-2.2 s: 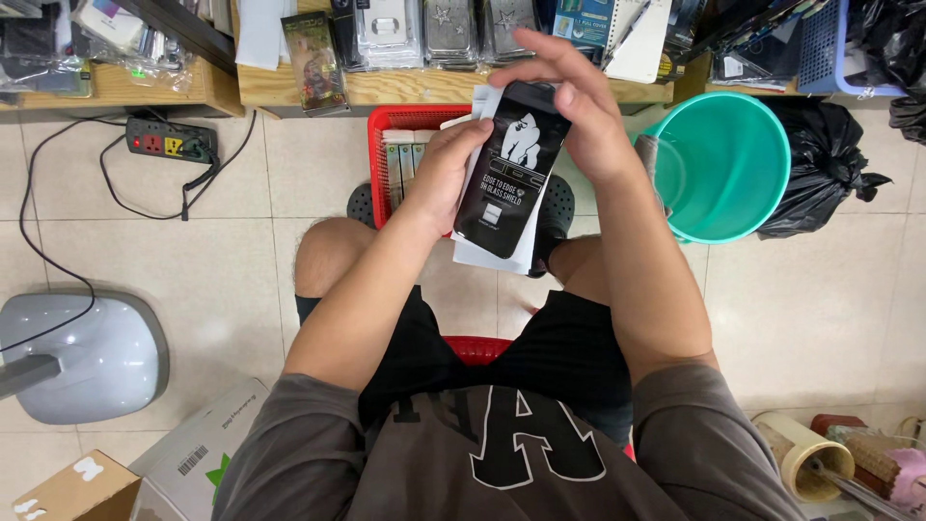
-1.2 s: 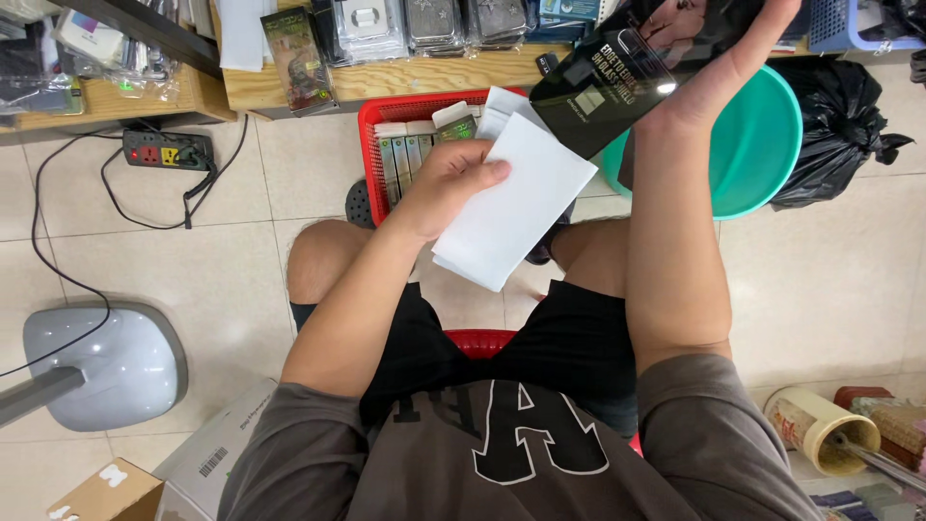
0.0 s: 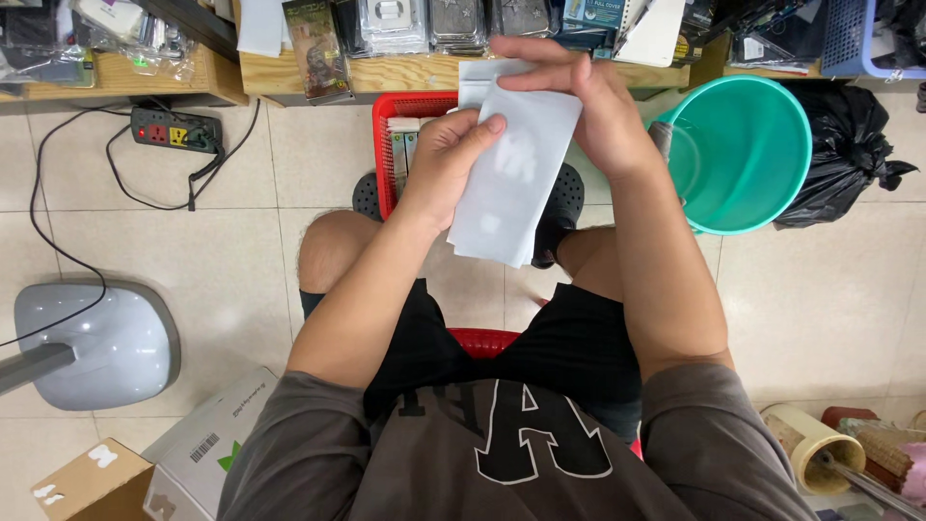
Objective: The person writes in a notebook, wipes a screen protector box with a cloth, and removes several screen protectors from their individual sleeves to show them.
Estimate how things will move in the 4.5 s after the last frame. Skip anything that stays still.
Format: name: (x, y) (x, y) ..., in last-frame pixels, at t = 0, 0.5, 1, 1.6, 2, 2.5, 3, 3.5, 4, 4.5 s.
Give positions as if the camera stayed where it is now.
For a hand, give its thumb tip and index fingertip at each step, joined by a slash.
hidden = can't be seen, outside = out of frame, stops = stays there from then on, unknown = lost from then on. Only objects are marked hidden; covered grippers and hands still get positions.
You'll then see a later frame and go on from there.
white translucent sleeve: (514, 174) (483, 115) (531, 70) (513, 108) (499, 139) (477, 184) stops
stack of white sleeves: (485, 159) (439, 89) (412, 95) (421, 89) (412, 89) (397, 74) (414, 59) (413, 17) (444, 46) (455, 72)
white translucent sleeve: hidden hidden (419, 94) (427, 91) (419, 91) (418, 69) (459, 25) outside (531, 3) (519, 65)
left hand: (498, 121)/(495, 146) (452, 75)/(466, 93) (377, 63)/(375, 50) (403, 61)/(403, 44) (404, 62)/(396, 32) (405, 52)/(375, 71) (413, 65)/(395, 22) (419, 46)/(439, 26) (435, 68)/(464, 45) (483, 78)/(483, 108)
right hand: (575, 60)/(507, 91) (498, 105)/(517, 106) (551, 79)/(552, 60) (484, 166)/(481, 159) (487, 133)/(481, 135) (469, 78)/(466, 105) (494, 102)/(485, 98) (539, 77)/(536, 77) (544, 90)/(541, 76) (548, 76)/(542, 69)

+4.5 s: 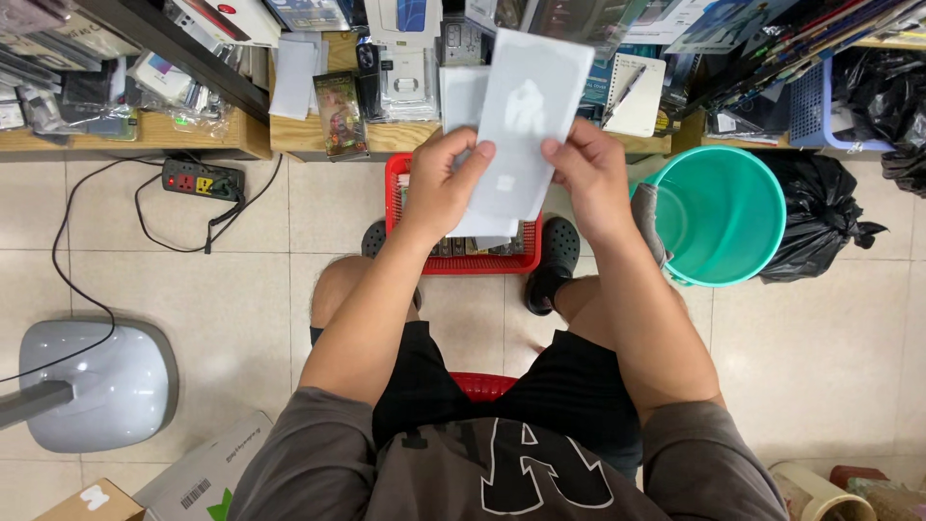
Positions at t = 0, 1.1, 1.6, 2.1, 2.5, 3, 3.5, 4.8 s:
stack of white sleeves: (466, 137) (510, 195) (517, 218) (515, 261) (509, 279) (501, 284) (495, 252) (513, 218)
white translucent sleeve: (519, 133) (587, 176) (579, 166) (593, 180) (588, 201) (573, 222) (533, 203) (528, 204)
black glass screen protector with gorilla print: hidden (595, 171) (602, 128) (614, 141) (612, 167) (617, 162) (686, 149) (529, 185)
left hand: (489, 142)/(489, 167) (545, 253)/(520, 218) (552, 228)/(519, 223) (543, 234)/(542, 231) (541, 252)/(541, 250) (539, 249)/(529, 256) (510, 228)/(506, 232) (494, 176)/(529, 187)
right hand: (544, 142)/(539, 136) (611, 157)/(595, 80) (567, 167)/(542, 121) (724, 104)/(653, 40) (729, 107)/(655, 49) (722, 95)/(635, 84) (820, 99)/(760, 73) (606, 161)/(573, 95)

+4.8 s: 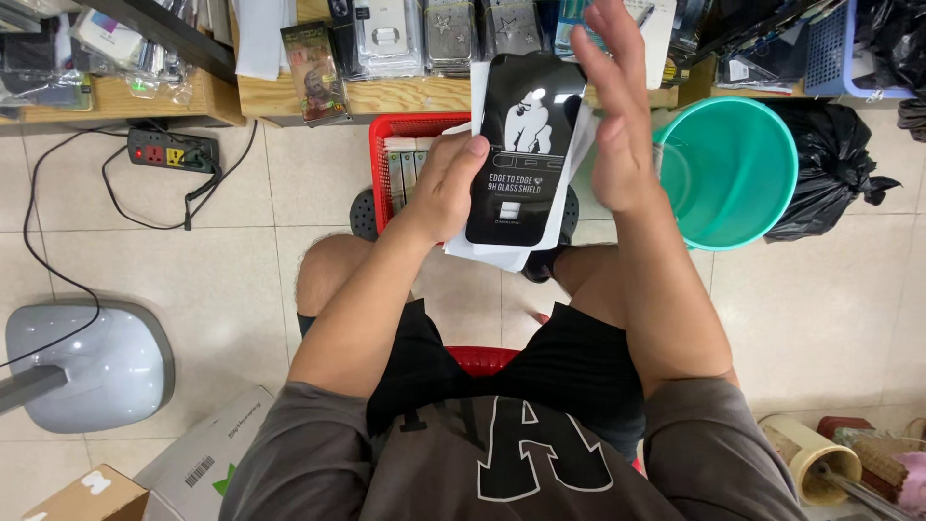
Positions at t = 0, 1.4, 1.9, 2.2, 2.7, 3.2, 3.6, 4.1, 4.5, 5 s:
stack of white sleeves: (506, 188) (484, 167) (490, 167) (496, 169) (480, 154) (464, 142) (466, 142) (451, 136) (441, 120) (472, 144)
white translucent sleeve: (524, 171) (496, 152) (503, 156) (509, 162) (488, 137) (471, 125) (471, 125) (453, 117) (441, 106) (483, 121)
black glass screen protector with gorilla print: (524, 151) (498, 129) (513, 141) (525, 147) (493, 120) (464, 107) (468, 106) (448, 99) (430, 84) (480, 110)
left hand: (484, 140)/(524, 152) (459, 123)/(459, 165) (486, 137)/(482, 169) (496, 142)/(483, 174) (449, 112)/(459, 153) (416, 92)/(417, 131) (418, 93)/(436, 133) (400, 85)/(428, 120) (377, 76)/(397, 111) (430, 104)/(445, 147)
right hand: (614, 121)/(574, 40) (551, 134)/(554, 35) (505, 176)/(488, 79) (535, 142)/(542, 42) (476, 209)/(457, 117) (462, 252)/(425, 177) (485, 200)/(469, 112) (446, 249)/(421, 167) (458, 250)/(421, 187) (513, 183)/(478, 110)

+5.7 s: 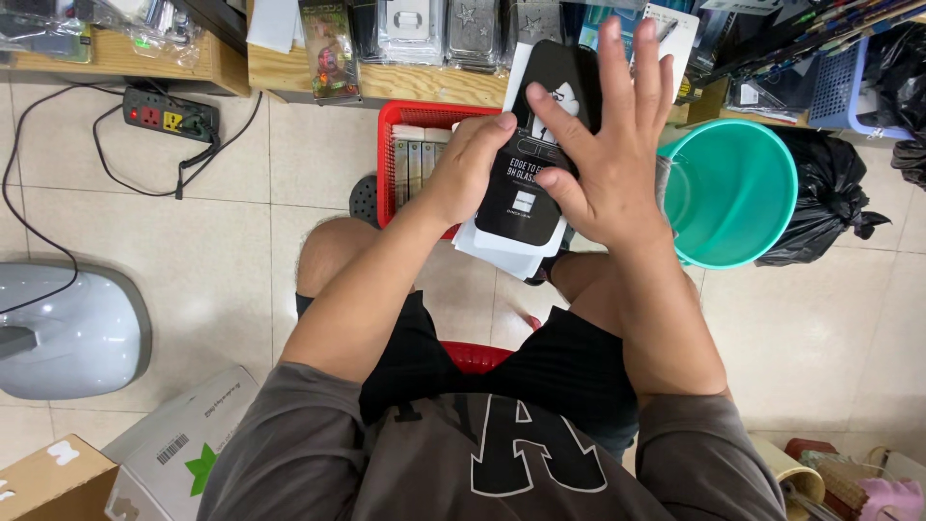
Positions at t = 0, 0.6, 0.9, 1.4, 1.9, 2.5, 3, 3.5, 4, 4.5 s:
stack of white sleeves: (524, 181) (528, 166) (525, 159) (471, 110) (442, 99) (528, 144) (468, 103) (475, 102) (531, 150) (522, 126)
white translucent sleeve: (535, 159) (534, 155) (530, 147) (474, 100) (444, 91) (536, 140) (472, 96) (479, 98) (543, 146) (531, 121)
black glass screen protector with gorilla print: (538, 142) (528, 156) (526, 155) (473, 97) (446, 82) (530, 153) (472, 96) (484, 97) (547, 155) (535, 136)
left hand: (513, 118)/(540, 145) (493, 97)/(524, 110) (497, 94)/(485, 138) (408, 51)/(454, 87) (371, 55)/(421, 88) (499, 110)/(485, 155) (407, 52)/(401, 105) (430, 63)/(426, 115) (523, 123)/(499, 164) (500, 102)/(493, 148)
right hand: (545, 182)/(527, 89) (517, 211)/(476, 151) (509, 219)/(475, 167) (494, 245)/(458, 208) (459, 244)/(437, 168) (615, 151)/(568, 82) (535, 175)/(484, 169) (551, 158)/(501, 155) (620, 134)/(578, 75) (571, 136)/(598, 55)

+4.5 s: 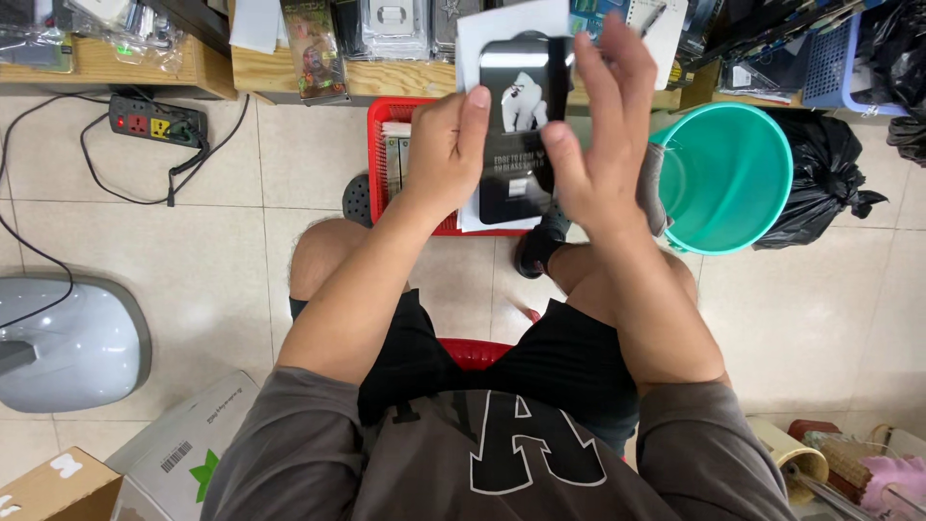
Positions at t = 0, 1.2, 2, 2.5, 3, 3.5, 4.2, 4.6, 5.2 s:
stack of white sleeves: (506, 119) (476, 105) (495, 116) stops
white translucent sleeve: (515, 113) (487, 94) (518, 107) (516, 110) (519, 110) (519, 111) (517, 114) (518, 114) (509, 115)
black glass screen protector with gorilla print: (519, 129) (656, 95) (621, 101) (607, 97) (616, 107) (613, 109) (612, 118) (609, 113) (581, 111)
left hand: (483, 95)/(479, 142) (451, 66)/(433, 119) (486, 86)/(460, 127) (488, 86)/(472, 125) stops
right hand: (555, 127)/(579, 43) (711, 109)/(665, 14) (678, 89)/(621, 43) (668, 93)/(610, 39) (682, 89)/(621, 67) (691, 90)/(614, 75) (686, 114)/(605, 89) (688, 103)/(609, 87) (657, 73)/(569, 56)

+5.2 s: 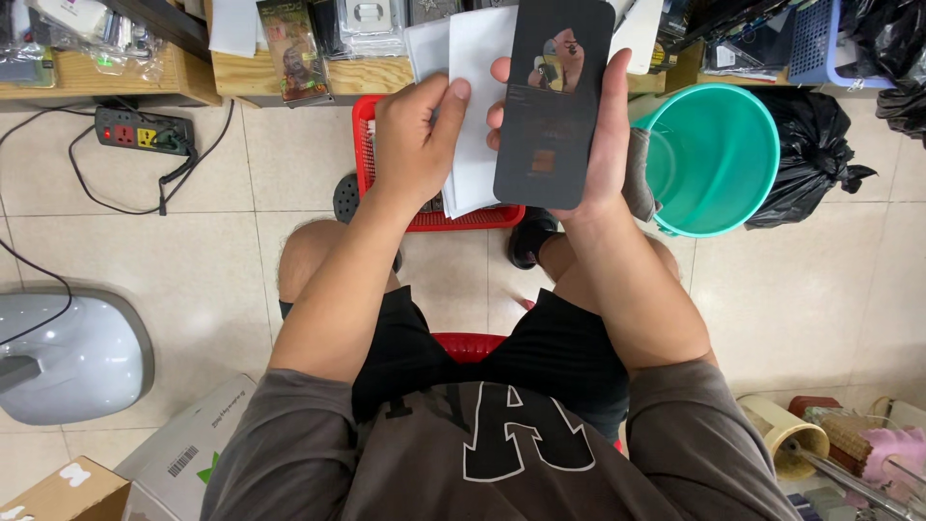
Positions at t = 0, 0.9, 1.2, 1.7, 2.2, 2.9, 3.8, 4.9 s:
stack of white sleeves: (469, 116) (472, 116) (471, 117) (473, 113) (466, 115) (445, 117) (443, 104) (490, 174)
white translucent sleeve: (482, 109) (486, 109) (487, 109) (496, 107) (484, 106) (450, 112) (457, 98) (499, 185)
black glass screen protector with gorilla print: (553, 101) (582, 108) (582, 108) (569, 69) (531, 80) (500, 121) (536, 69) (609, 85)
left hand: (462, 84)/(448, 125) (464, 83)/(450, 125) (464, 83)/(452, 122) (465, 84)/(446, 125) (467, 96)/(461, 127) (443, 67)/(423, 116) (417, 57)/(402, 108) (509, 141)/(496, 164)
right hand: (626, 59)/(537, 46) (662, 77)/(576, 71) (661, 93)/(572, 70) (521, 104)/(628, 12) (467, 105)/(576, 14) (558, 79)/(546, 75) (613, 21)/(546, 26) (707, 30)/(630, 16)

